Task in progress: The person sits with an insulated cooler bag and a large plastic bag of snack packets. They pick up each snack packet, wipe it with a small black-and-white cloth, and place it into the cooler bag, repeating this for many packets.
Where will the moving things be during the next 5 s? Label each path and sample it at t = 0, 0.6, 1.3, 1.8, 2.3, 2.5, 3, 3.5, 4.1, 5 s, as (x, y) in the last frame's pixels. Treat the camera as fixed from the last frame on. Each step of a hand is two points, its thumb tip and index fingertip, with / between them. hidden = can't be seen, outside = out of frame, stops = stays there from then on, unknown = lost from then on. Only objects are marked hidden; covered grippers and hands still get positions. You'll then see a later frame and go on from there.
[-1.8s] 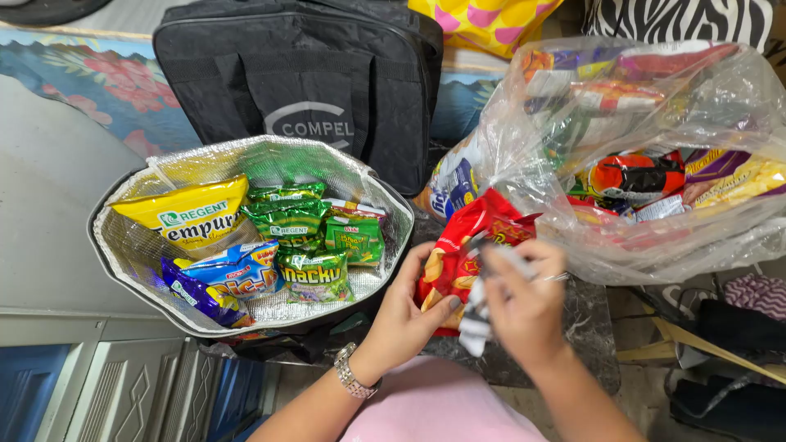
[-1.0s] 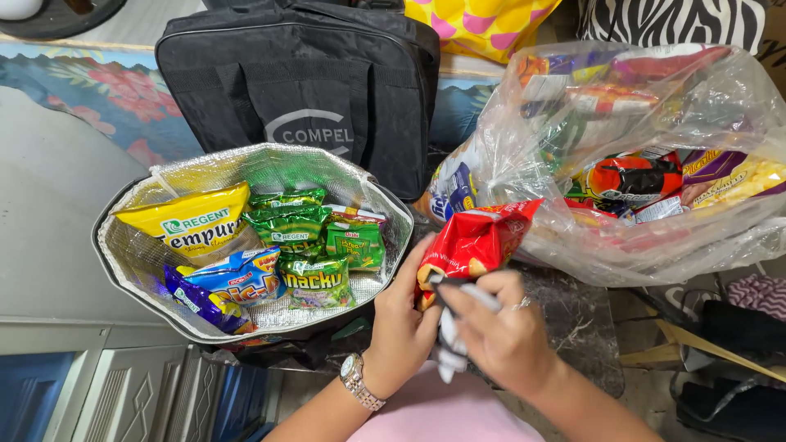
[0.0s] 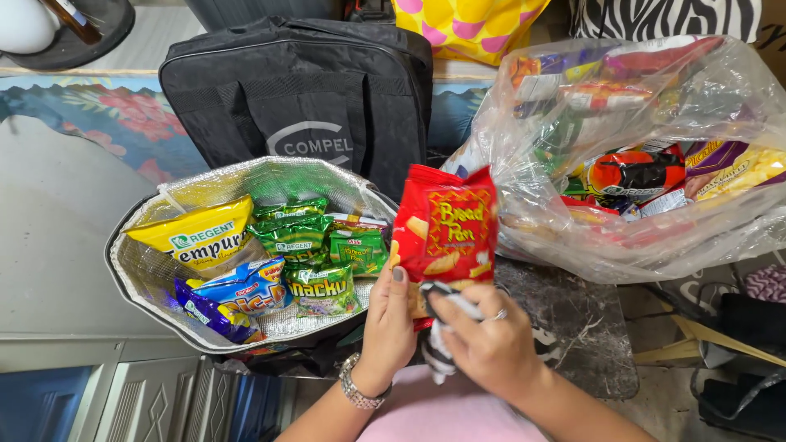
red Bread Pan snack packet: (445, 239) (399, 225) (433, 238) (435, 272) (459, 271) (448, 278) (448, 275) (438, 283) (454, 272) (408, 267)
black-and-white zebra-print cloth: (442, 329) (446, 327) (472, 352) (485, 376) (465, 327) (469, 315) (431, 331) (452, 318) (429, 334) (480, 370)
left hand: (400, 269)/(425, 245) (356, 267)/(384, 238) (366, 297)/(375, 236) (366, 250)/(406, 213) (441, 304)/(446, 250) (438, 312)/(447, 251) (396, 278)/(433, 248) (401, 287)/(431, 254) (393, 279)/(430, 244) (306, 239)/(354, 211)
right hand: (449, 323)/(440, 294) (445, 331)/(432, 313) (483, 300)/(474, 282) (492, 328)/(482, 309) (477, 305)/(490, 290) (477, 277)/(486, 259) (442, 316)/(433, 295) (464, 301)/(453, 280) (445, 318)/(434, 300) (499, 309)/(490, 297)

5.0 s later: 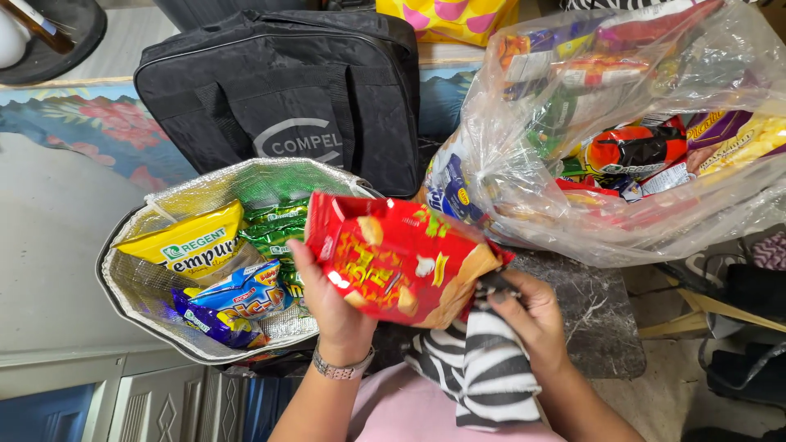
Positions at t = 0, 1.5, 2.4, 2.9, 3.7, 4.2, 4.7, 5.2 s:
red Bread Pan snack packet: (400, 262) (425, 229) (451, 268) (404, 256) (401, 243) (404, 248) (394, 258) (413, 267)
black-and-white zebra-print cloth: (479, 362) (450, 321) (475, 305) (444, 335) (426, 320) (430, 340) (464, 331) (503, 290)
left hand: (291, 240)/(340, 207) (429, 284)/(402, 226) (449, 318)/(437, 251) (417, 317)/(422, 276) (371, 266)/(408, 247) (358, 261)/(399, 234) (370, 288)/(402, 250) (406, 303)/(401, 226)
right hand: (497, 299)/(487, 287) (460, 295)/(450, 260) (488, 273)/(460, 254) (453, 308)/(460, 256) (427, 334)/(424, 311) (445, 365)/(439, 340) (477, 296)/(471, 267) (473, 346)/(467, 330)

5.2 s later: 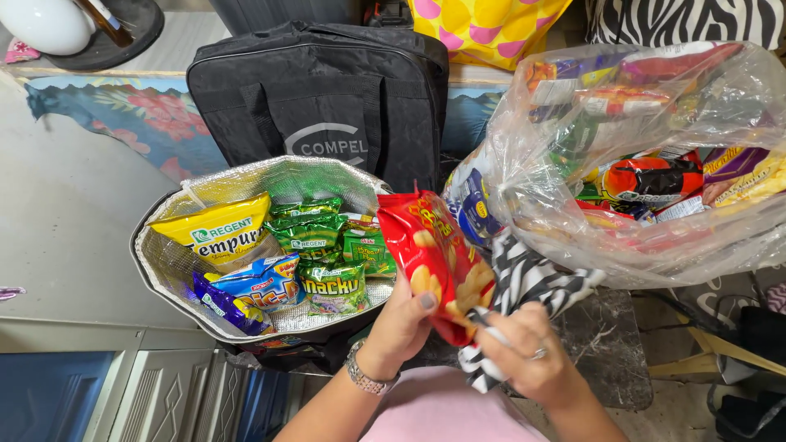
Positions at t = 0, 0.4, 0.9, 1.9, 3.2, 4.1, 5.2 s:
red Bread Pan snack packet: (436, 264) (432, 272) (309, 220) (412, 236) (392, 278) hidden (399, 266)
red Happy BBQ peanut packet: hidden hidden hidden hidden (613, 219) (613, 219) (633, 223)
black-and-white zebra-print cloth: (522, 295) (516, 297) (495, 327) (422, 350) (419, 352) (532, 361) (591, 345)
left hand: (431, 294)/(427, 225) (350, 205)/(399, 214) (292, 225)/(306, 179) (424, 255)/(407, 216) (377, 281)/(399, 278) (564, 207)/(599, 166) (583, 195)/(583, 194)
right hand: (489, 348)/(485, 330) (502, 345)/(490, 338) (498, 344)/(489, 314) (435, 365)/(409, 339) (414, 369)/(400, 344) (537, 382)/(522, 347) (618, 348)/(625, 332)

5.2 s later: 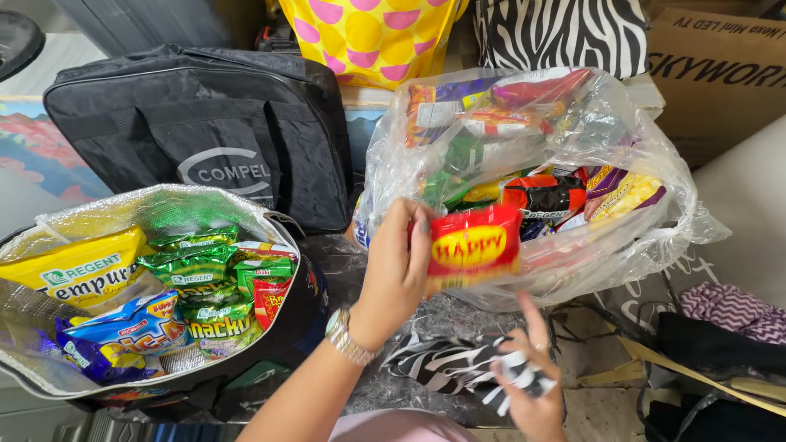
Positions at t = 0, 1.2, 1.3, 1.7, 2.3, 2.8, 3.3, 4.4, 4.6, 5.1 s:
red Happy BBQ peanut packet: (470, 249) (409, 323) (405, 316) (407, 326) (411, 340) (421, 337) (419, 321) (401, 296) (400, 304) (422, 318)
black-and-white zebra-print cloth: (469, 366) (451, 337) (410, 376) (407, 376) (446, 365) (470, 346) (450, 363) (447, 367) (482, 352) (448, 407)
left hand: (423, 224)/(424, 223) (417, 366)/(413, 284) (407, 364)/(409, 283) (401, 373)/(410, 299) (413, 387)/(424, 303) (415, 370)/(434, 305) (404, 319)/(425, 276) (353, 276)/(396, 249) (361, 283)/(398, 253) (367, 286)/(421, 281)
right hand: (493, 366)/(499, 351) (429, 352)/(436, 311) (408, 373)/(406, 341) (389, 372)/(394, 348) (430, 356)/(442, 350) (465, 326)/(470, 317) (438, 363)/(443, 341) (445, 355)/(442, 328) (478, 341)/(485, 318) (438, 403)/(451, 396)

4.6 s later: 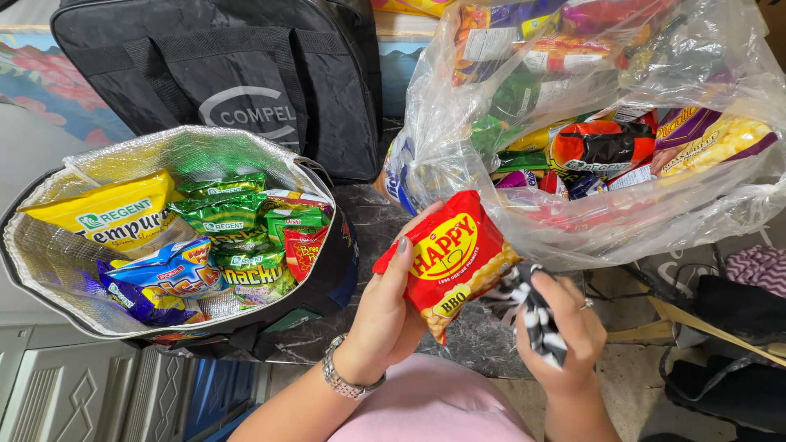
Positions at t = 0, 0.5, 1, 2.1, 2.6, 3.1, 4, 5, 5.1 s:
red Happy BBQ peanut packet: (447, 260) (466, 276) (435, 250) (441, 262) (433, 244) (439, 266) (477, 272) (456, 286) (456, 288)
black-and-white zebra-print cloth: (531, 313) (493, 366) (524, 337) (474, 343) (501, 349) (511, 297) (481, 336) (511, 301) (533, 275)
left hand: (407, 237)/(444, 206) (408, 241)/(466, 237) (387, 242)/(421, 213) (411, 250)/(436, 212) (386, 240)/(416, 203) (432, 275)/(449, 237) (466, 298)/(469, 245) (446, 286)/(459, 254) (439, 281)/(455, 254)
right hand: (524, 302)/(537, 278) (481, 361)/(497, 356) (529, 326)/(551, 308) (465, 343)/(458, 307) (496, 348)/(483, 321) (470, 319)/(465, 303) (476, 331)/(474, 303) (507, 294)/(501, 260) (530, 278)/(528, 246)

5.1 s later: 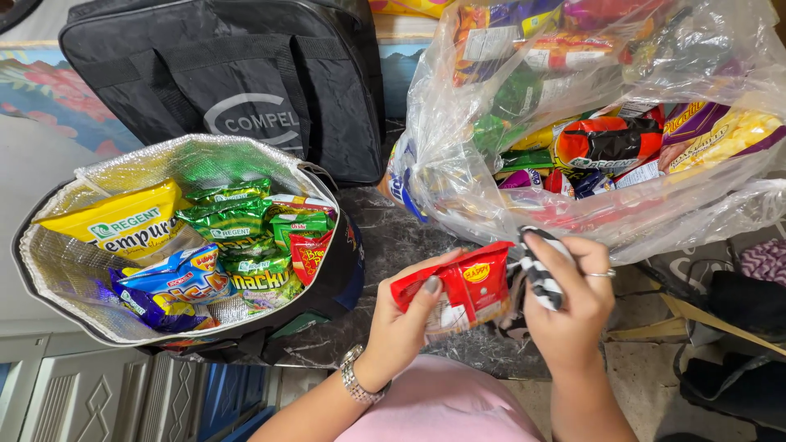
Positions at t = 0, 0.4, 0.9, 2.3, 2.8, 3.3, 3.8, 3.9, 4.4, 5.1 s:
red Happy BBQ peanut packet: (457, 290) (448, 312) (434, 254) (439, 252) (423, 253) (471, 289) (443, 275) (447, 276) (416, 267) (323, 252)
black-and-white zebra-print cloth: (536, 275) (526, 317) (474, 318) (471, 337) (489, 318) (464, 357) (513, 317) (484, 327) (433, 353) (367, 366)
left hand: (439, 282)/(456, 255) (420, 271)/(444, 272) (402, 252)/(412, 216) (392, 246)/(430, 236) (401, 258)/(407, 220) (439, 277)/(416, 212) (440, 266)/(455, 235) (445, 269)/(455, 230) (382, 244)/(407, 225) (288, 242)/(310, 212)
right hand: (532, 279)/(530, 246) (512, 325)/(500, 304) (476, 317)/(476, 287) (455, 329)/(456, 316) (488, 306)/(501, 282) (495, 299)/(491, 257) (506, 293)/(516, 265) (472, 317)/(472, 286) (426, 362)/(407, 327) (371, 358)/(348, 333)

